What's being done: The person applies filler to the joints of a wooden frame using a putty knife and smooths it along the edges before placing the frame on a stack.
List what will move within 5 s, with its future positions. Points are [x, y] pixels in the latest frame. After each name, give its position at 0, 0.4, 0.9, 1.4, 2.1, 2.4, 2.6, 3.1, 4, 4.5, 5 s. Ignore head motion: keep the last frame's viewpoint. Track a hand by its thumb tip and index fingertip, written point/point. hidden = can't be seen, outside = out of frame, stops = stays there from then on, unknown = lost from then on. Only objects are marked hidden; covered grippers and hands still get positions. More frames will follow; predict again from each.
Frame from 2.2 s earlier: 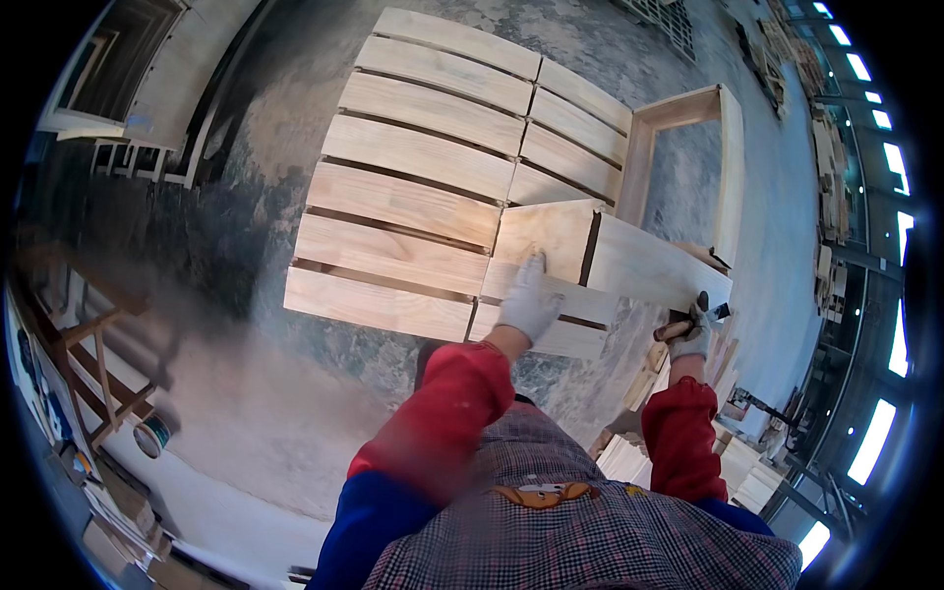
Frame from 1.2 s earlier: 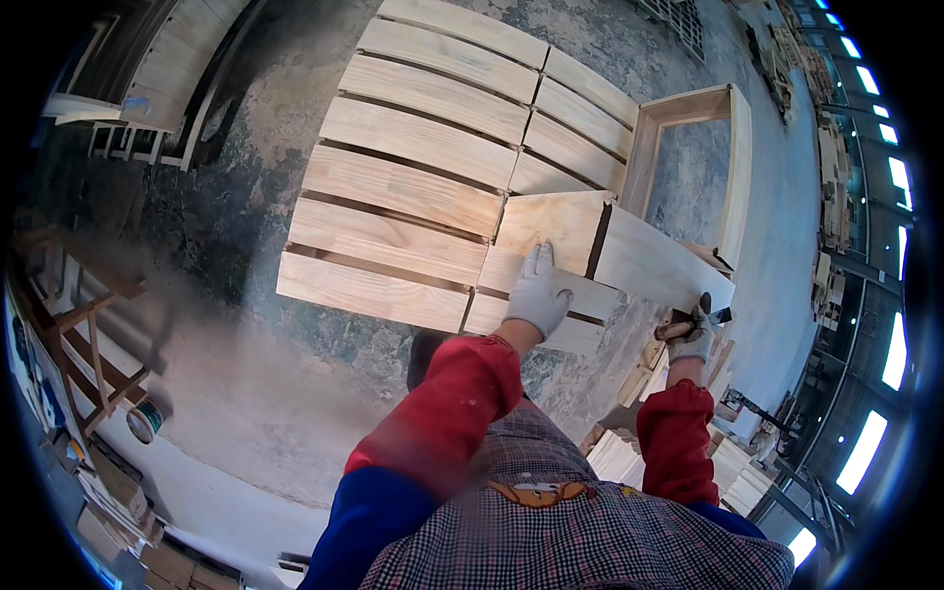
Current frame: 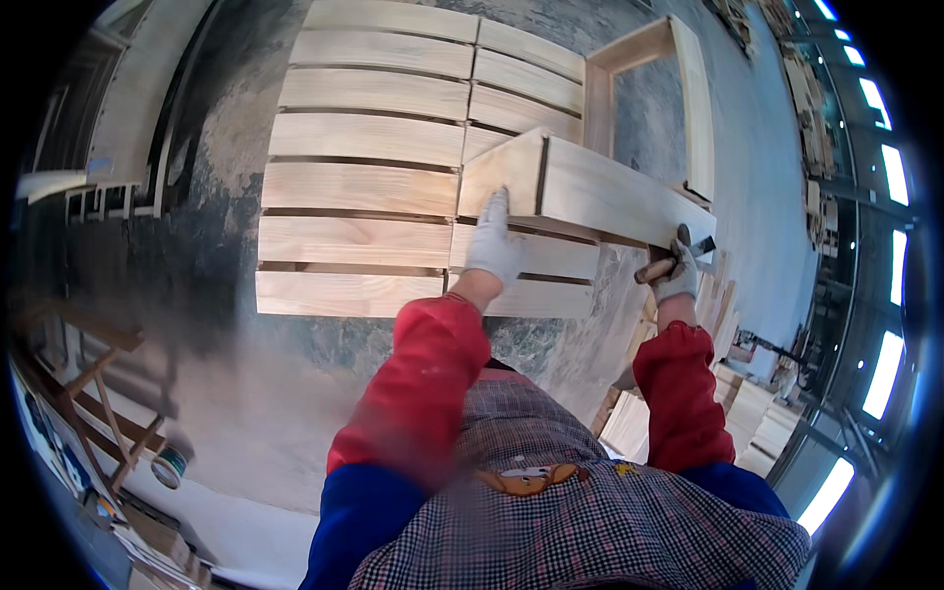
putty knife with wooden handle: [676, 260] [671, 271] [639, 335] [393, 378] [155, 314] [92, 267] [102, 257] [187, 162] outside outside outside
rectangular wooden drawer frame: [583, 195] [595, 215] [584, 207] stops
left hand: [518, 237]/[498, 186] [486, 233]/[465, 187] [367, 377]/[350, 364] [313, 447]/[299, 434] [108, 403]/[107, 394] [84, 372]/[83, 363] [70, 322]/[73, 312] [99, 130]/[110, 122] unknown
right hand: [677, 239]/[682, 224] [671, 256]/[669, 238] [634, 326]/[628, 314] [369, 378]/[368, 377] [142, 307]/[142, 300] [85, 275]/[88, 268] [94, 260]/[98, 252] [179, 154]/[184, 152] outside outside outside

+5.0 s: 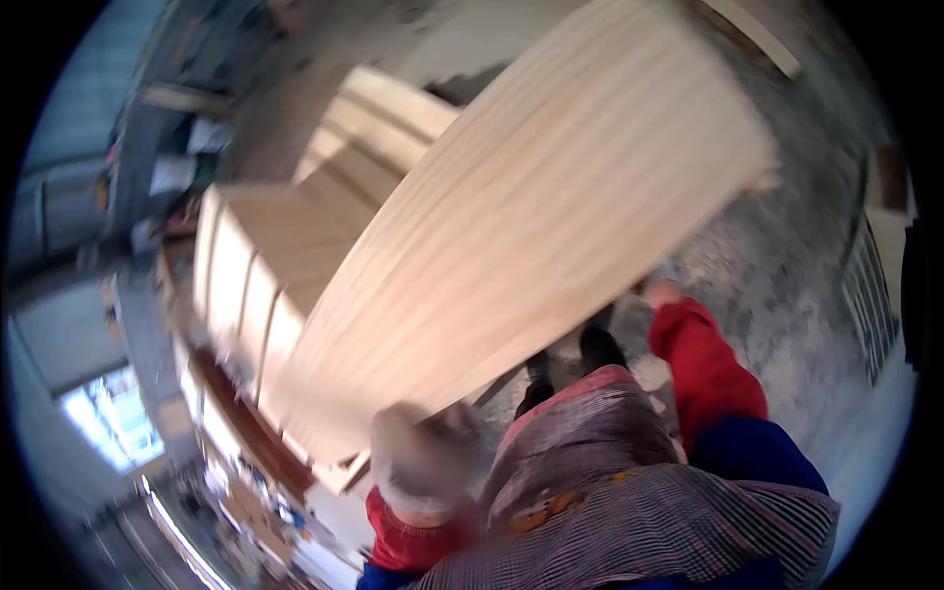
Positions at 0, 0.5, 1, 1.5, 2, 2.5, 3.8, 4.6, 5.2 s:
putty knife with wooden handle: [624, 274] [644, 318] [618, 389] [657, 455] [773, 476] [807, 495] [742, 583] outside outside
rectangular wooden drawer frame: [516, 236] [175, 504] [216, 408] [281, 483] hidden hidden hidden outside outside
white paper label strip with yellow tip: [599, 283] [618, 309] [579, 382] [616, 457] [782, 460] [831, 461] [757, 574] [754, 581] [752, 582]
left hand: [422, 413]/[426, 381] [178, 568]/[152, 533] [163, 468]/[162, 435] [214, 463]/[222, 442] [783, 434]/[785, 423] [844, 420]/[840, 417] [764, 559]/[761, 557] [763, 573]/[753, 573] [759, 579]/[749, 574]
right hand: [634, 252]/[634, 258] [647, 305]/[648, 304] [607, 378]/[611, 369] [629, 466]/[637, 444] [752, 490]/[761, 471] [801, 498]/[804, 486] [753, 577]/[750, 577] [746, 587]/[742, 587] [745, 587]/[742, 587]

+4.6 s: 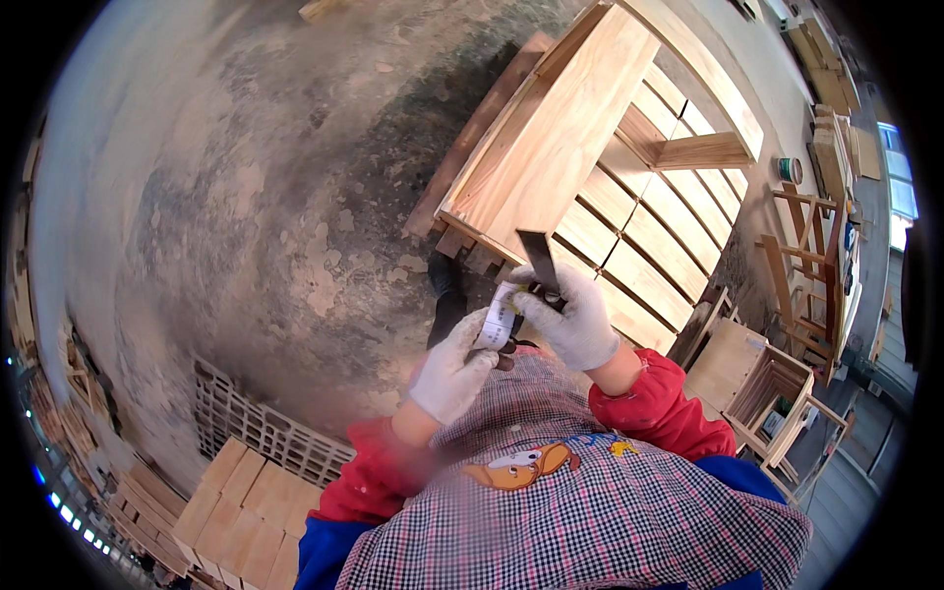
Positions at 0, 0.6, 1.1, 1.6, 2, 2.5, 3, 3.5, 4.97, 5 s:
putty knife with wooden handle: [543, 273] [543, 275] [634, 210] [645, 196] [655, 189] [658, 198] [645, 235] [638, 213] [593, 203] [591, 204]
rectangular wooden drawer frame: [549, 133] [549, 133] [550, 146] [559, 153] [550, 155] [550, 153] [550, 158] [546, 161] [543, 147] [543, 147]
white paper label strip with yellow tip: [499, 317] [507, 319] [437, 305] [462, 275] [459, 244] [470, 257] hidden hidden [436, 199] [436, 199]
left hand: [491, 356]/[498, 312] [507, 351]/[506, 303] [417, 331]/[425, 330] [436, 276]/[439, 277] [438, 226]/[443, 223] [443, 232]/[448, 232] [452, 213]/[457, 207] [452, 202]/[460, 194] [421, 238]/[424, 226] [417, 243]/[419, 230]
right hand: [524, 302]/[518, 275] [531, 303]/[523, 280] [595, 218]/[599, 203] [614, 214]/[620, 204] [631, 209]/[635, 204] [642, 211]/[644, 199] [643, 213]/[647, 203] [616, 231]/[622, 221] [565, 217]/[564, 209] [564, 219]/[562, 210]

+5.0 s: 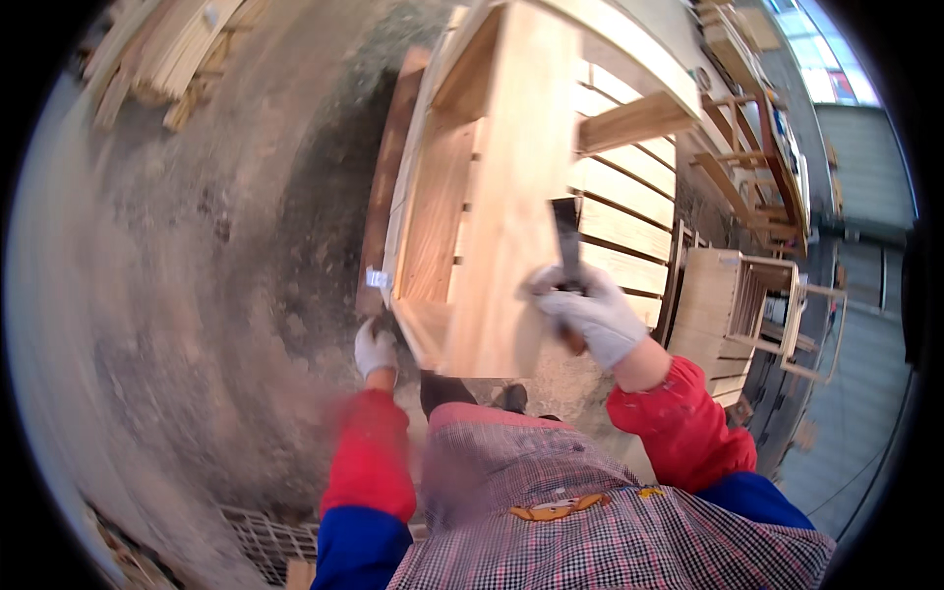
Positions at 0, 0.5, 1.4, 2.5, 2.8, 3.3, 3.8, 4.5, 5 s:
putty knife with wooden handle: [569, 270] [647, 423] [744, 374] [831, 346] [829, 351] [832, 344] [858, 303] [838, 325] [835, 305]
rectangular wooden drawer frame: [813, 333] [813, 333] [813, 333] [846, 299] [829, 310] [819, 331] [829, 326] [821, 325] [779, 333]
left hand: [379, 332]/[375, 317] [351, 307]/[304, 258] [684, 264]/[679, 258] [768, 151]/[765, 151] [792, 189]/[790, 192] [796, 234]/[794, 238] [799, 266]/[798, 269] [799, 298]/[799, 301] [803, 318]/[801, 320]
right hand: [546, 298]/[539, 287] [642, 439]/[636, 429] [745, 370]/[745, 364] [834, 341]/[831, 346] [832, 346]/[829, 356] [832, 340]/[829, 351] [853, 299]/[851, 311] [836, 314]/[833, 323] [832, 308]/[830, 312]

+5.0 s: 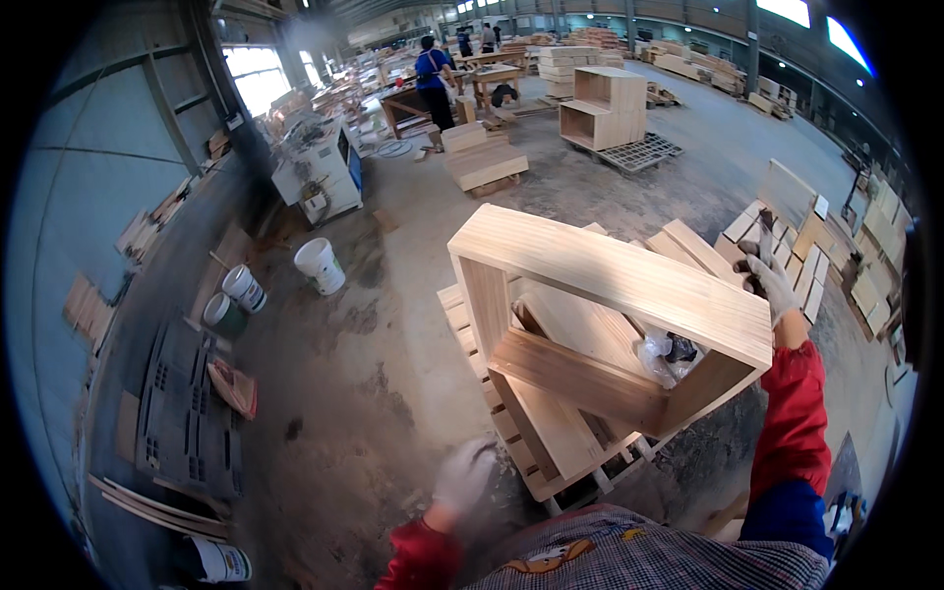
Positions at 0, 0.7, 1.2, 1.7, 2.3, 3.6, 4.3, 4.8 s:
putty knife with wooden handle: [764, 254] [723, 484] [731, 470] [734, 424] [734, 410] [747, 403] [750, 357] [746, 362]
rectangular wooden drawer frame: [605, 324] [605, 319] [601, 310] [605, 302] [608, 303] [614, 297] [627, 310] [628, 309]
left hand: [488, 455]/[491, 442] [577, 303]/[603, 238] [605, 292]/[622, 233] [605, 267]/[618, 216] [602, 269]/[618, 216] [598, 260]/[615, 213] [570, 253]/[597, 206] [570, 253]/[596, 206]
right hand: [750, 260]/[743, 249] [733, 468]/[730, 475] [736, 466]/[754, 451] [734, 427]/[754, 404] [732, 421]/[751, 399] [732, 417]/[752, 392] [740, 387]/[759, 361] [736, 390]/[753, 362]

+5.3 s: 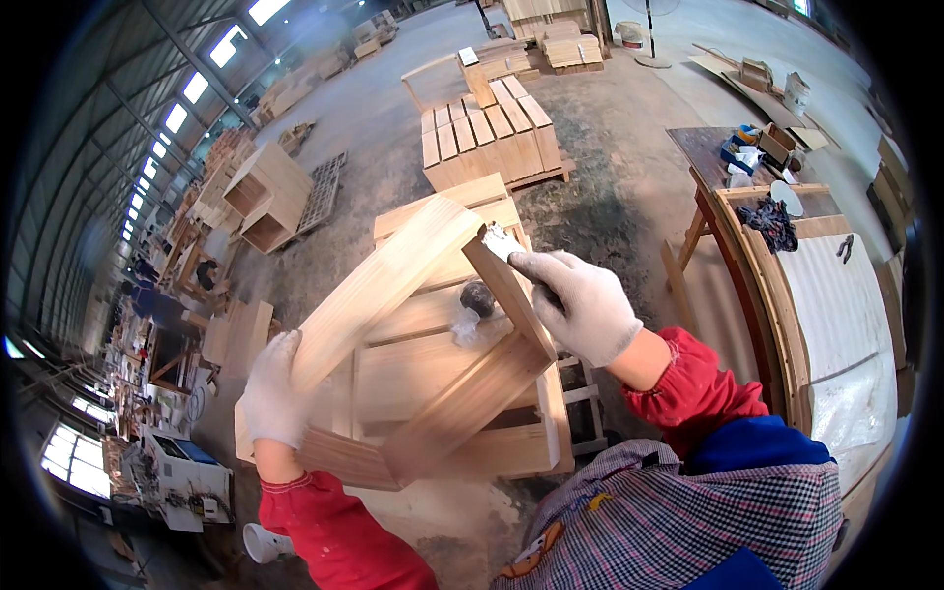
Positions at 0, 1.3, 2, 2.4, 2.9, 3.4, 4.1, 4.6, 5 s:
putty knife with wooden handle: [516, 263] [575, 373] [565, 364] [565, 368] [568, 363] [580, 358] [474, 438] [294, 463] [292, 456]
rectangular wooden drawer frame: [409, 348] [414, 341] [417, 337] [417, 341] [400, 346] [381, 371] [365, 399] [351, 402] [343, 398]
left hand: [320, 385]/[293, 335] [298, 358]/[279, 315] [288, 342]/[276, 306] [290, 341]/[276, 305] [308, 341]/[287, 304] [327, 340]/[303, 306] [304, 359]/[315, 324] [296, 358]/[309, 323] [291, 361]/[305, 323]
right hand: [548, 289]/[527, 259] [586, 387]/[576, 366] [577, 380]/[568, 360] [576, 381]/[569, 362] [582, 374]/[573, 355] [591, 365]/[578, 348] [480, 452]/[471, 420] [315, 489]/[291, 460] [309, 477]/[287, 452]

